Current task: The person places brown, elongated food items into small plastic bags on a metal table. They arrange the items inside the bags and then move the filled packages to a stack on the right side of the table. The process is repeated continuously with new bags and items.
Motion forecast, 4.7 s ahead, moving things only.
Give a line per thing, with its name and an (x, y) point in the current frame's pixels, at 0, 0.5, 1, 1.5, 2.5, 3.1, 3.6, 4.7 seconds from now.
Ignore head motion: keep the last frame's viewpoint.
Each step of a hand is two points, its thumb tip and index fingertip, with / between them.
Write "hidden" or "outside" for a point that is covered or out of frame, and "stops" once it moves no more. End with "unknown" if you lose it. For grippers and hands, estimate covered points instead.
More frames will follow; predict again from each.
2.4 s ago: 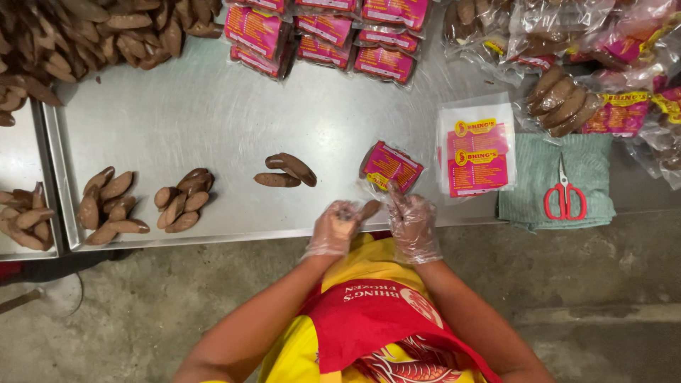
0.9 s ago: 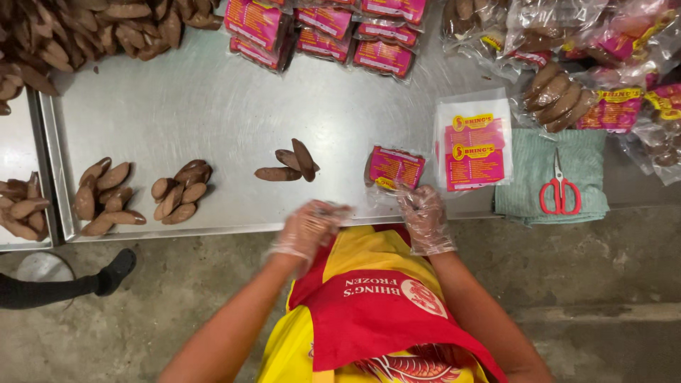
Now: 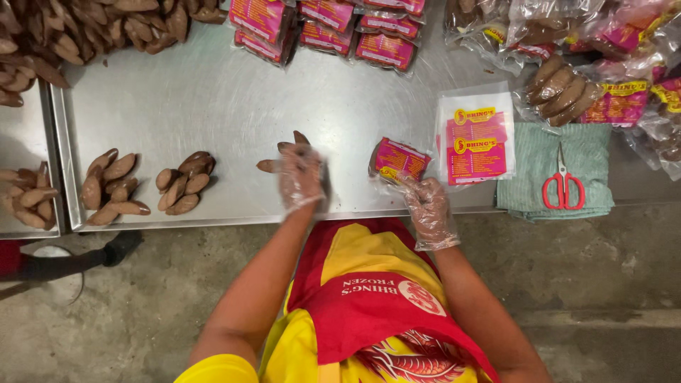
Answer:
brown sausage slice: (302, 147) (349, 194) (383, 194) hidden hidden hidden hidden hidden
brown sausage slice: (287, 149) (287, 149) (287, 149) (301, 167) (377, 199) (379, 199) hidden hidden
left hand: (316, 154)/(308, 150) (348, 202)/(353, 204) (388, 189)/(393, 187) (302, 159)/(310, 157) (389, 220)/(391, 203) (388, 218)/(394, 205) (386, 200)/(390, 179) (361, 187)/(360, 177)
right hand: (406, 193)/(414, 189) (395, 190)/(393, 176) (395, 196)/(390, 182) (405, 194)/(399, 184) (389, 199)/(377, 182) (385, 199)/(377, 174) (390, 196)/(374, 181) (388, 202)/(365, 182)

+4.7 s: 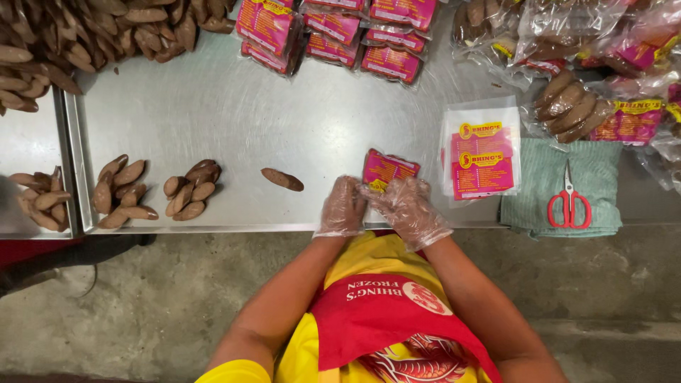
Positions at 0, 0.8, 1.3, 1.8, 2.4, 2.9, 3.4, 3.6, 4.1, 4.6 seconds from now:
pink-labelled plastic bag: (389, 173) (378, 182) (378, 193) (376, 189) (376, 186) stops
brown sausage slice: (282, 179) (282, 179) (279, 179) (311, 197) (379, 223) hidden hidden hidden hidden hidden
left hand: (359, 195)/(357, 186) (356, 204)/(368, 178) (309, 197)/(319, 172) (301, 210)/(308, 189) (379, 229)/(385, 212) (388, 216)/(394, 216) (363, 222)/(355, 215) (369, 219)/(350, 184) (375, 243)/(376, 179) (371, 220)/(364, 178)
right hand: (385, 210)/(362, 191) (398, 210)/(396, 201) (401, 215)/(399, 201) (401, 209)/(401, 199) (392, 217)/(388, 199) (395, 220)/(385, 204) (390, 217)/(397, 182) (387, 213)/(381, 182) (389, 209)/(384, 184) (405, 215)/(394, 185)

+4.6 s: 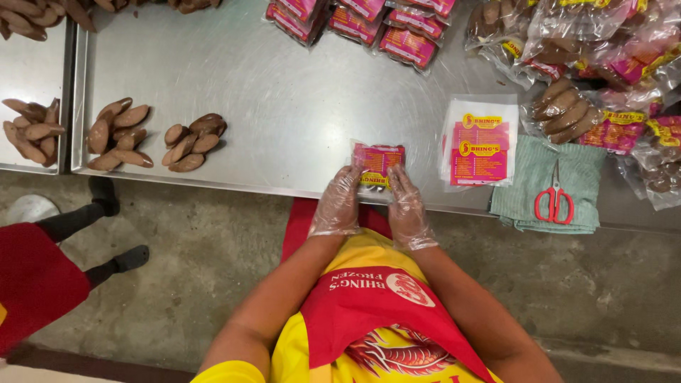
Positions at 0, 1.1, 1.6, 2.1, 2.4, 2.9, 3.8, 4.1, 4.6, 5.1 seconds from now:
pink-labelled plastic bag: (377, 166) (376, 192) (364, 186) (344, 218) (346, 187) (337, 171) (319, 171) (322, 168) (309, 159) (316, 94)
left hand: (362, 201)/(362, 157) (376, 211)/(371, 172) (357, 178)/(358, 176) (348, 200)/(369, 186) (341, 138)/(352, 162) (321, 163)/(325, 158) (302, 144)/(298, 152) (295, 170)/(306, 148) (298, 165)/(301, 145) (303, 84)/(302, 80)
right hand: (396, 201)/(390, 168) (384, 188)/(380, 170) (382, 180)/(372, 163) (336, 191)/(329, 185) (350, 176)/(347, 166) (352, 162)/(356, 157) (338, 159)/(337, 153) (344, 156)/(344, 151) (304, 168)/(321, 152) (323, 95)/(330, 84)

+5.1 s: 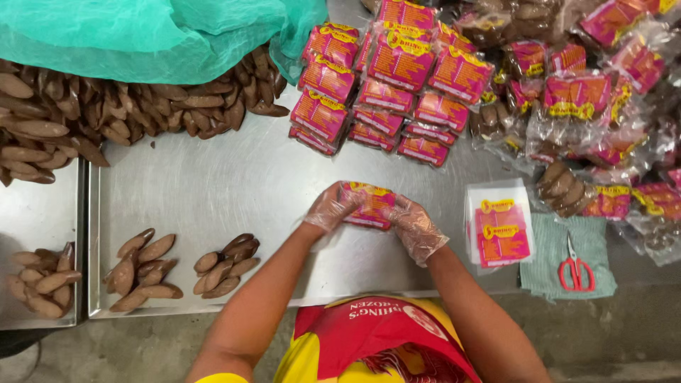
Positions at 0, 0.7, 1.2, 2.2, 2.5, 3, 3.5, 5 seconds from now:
pink-labelled plastic bag: (369, 204) (339, 70) (355, 50) stops
pink-labelled plastic bag: (502, 235) (502, 235) (502, 235) (506, 239) (500, 250) (504, 244) (500, 236) (395, 210)
bunch of brown sausage slices: (226, 266) (226, 266) (226, 266) (341, 245) (343, 245) (350, 246) stops
left hand: (363, 200)/(353, 191) (316, 38)/(306, 32) (175, 188)/(171, 184) (355, 250)/(345, 226) (377, 225)/(371, 205) (519, 274)/(515, 262) (516, 255)/(512, 249) (388, 249)/(385, 233)
right hand: (384, 209)/(380, 195) (371, 208)/(369, 202) (373, 205)/(371, 198) (467, 259)/(481, 242) (499, 271)/(505, 264) (579, 249)/(577, 245) (587, 259)/(584, 254) (424, 250)/(412, 239)

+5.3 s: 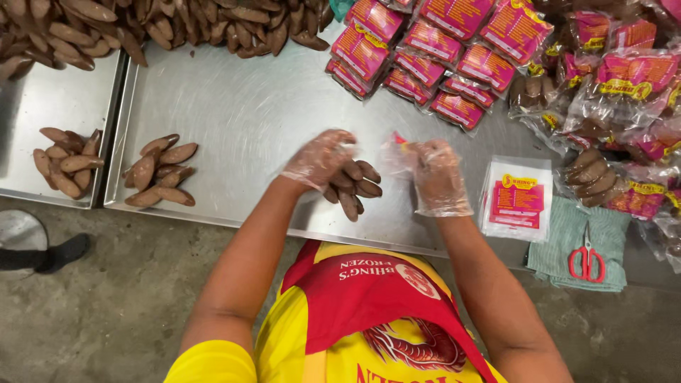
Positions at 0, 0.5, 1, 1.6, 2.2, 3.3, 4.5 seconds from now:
pink-labelled plastic bag: (400, 152) (433, 173) (417, 180) (433, 186) (424, 187) (435, 185) (427, 188)
brown sausage slice: hidden (329, 187) (353, 206) (400, 218) (401, 204) (412, 196) hidden
left hand: (356, 153)/(356, 140) (342, 182)/(338, 176) (362, 203)/(349, 217) (394, 239)/(400, 222) (400, 220)/(395, 220) (397, 194)/(397, 190) (419, 209)/(411, 191)
right hand: (413, 157)/(408, 146) (425, 198)/(421, 179) (418, 192)/(411, 180) (412, 187)/(413, 168) (409, 202)/(402, 182) (448, 202)/(441, 187) (422, 199)/(421, 179)

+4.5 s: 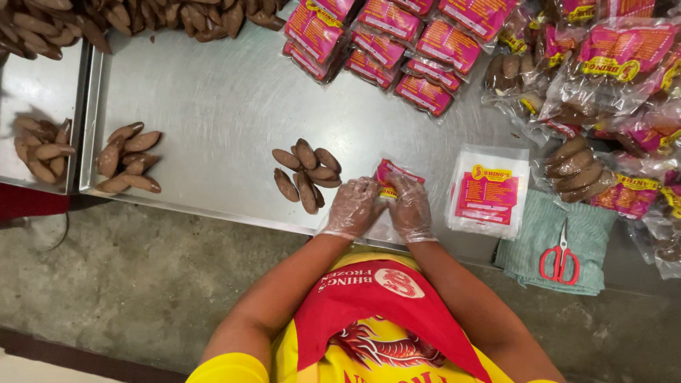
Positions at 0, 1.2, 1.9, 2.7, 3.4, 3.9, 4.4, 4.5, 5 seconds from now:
brown sausage slice: (305, 154) (303, 147) (367, 210) hidden hidden hidden hidden hidden hidden
brown sausage slice: hidden hidden (301, 189) (304, 184) (369, 204) (381, 199) hidden hidden hidden
brown sausage slice: hidden hidden hidden hidden (300, 178) (300, 178) (295, 182) (296, 182) (362, 209)
left hand: (386, 206)/(378, 187) (310, 153)/(292, 145) (362, 218)/(368, 216) (317, 192)/(300, 188) (355, 213)/(362, 210) (386, 200)/(385, 199) (311, 187)/(287, 172) (312, 186)/(293, 175) (354, 213)/(352, 207)
right hand: (390, 195)/(387, 174) (391, 198)/(387, 175) (386, 195)/(380, 169) (399, 197)/(387, 169) (397, 197)/(397, 163) (394, 207)/(380, 184) (403, 191)/(398, 189) stops

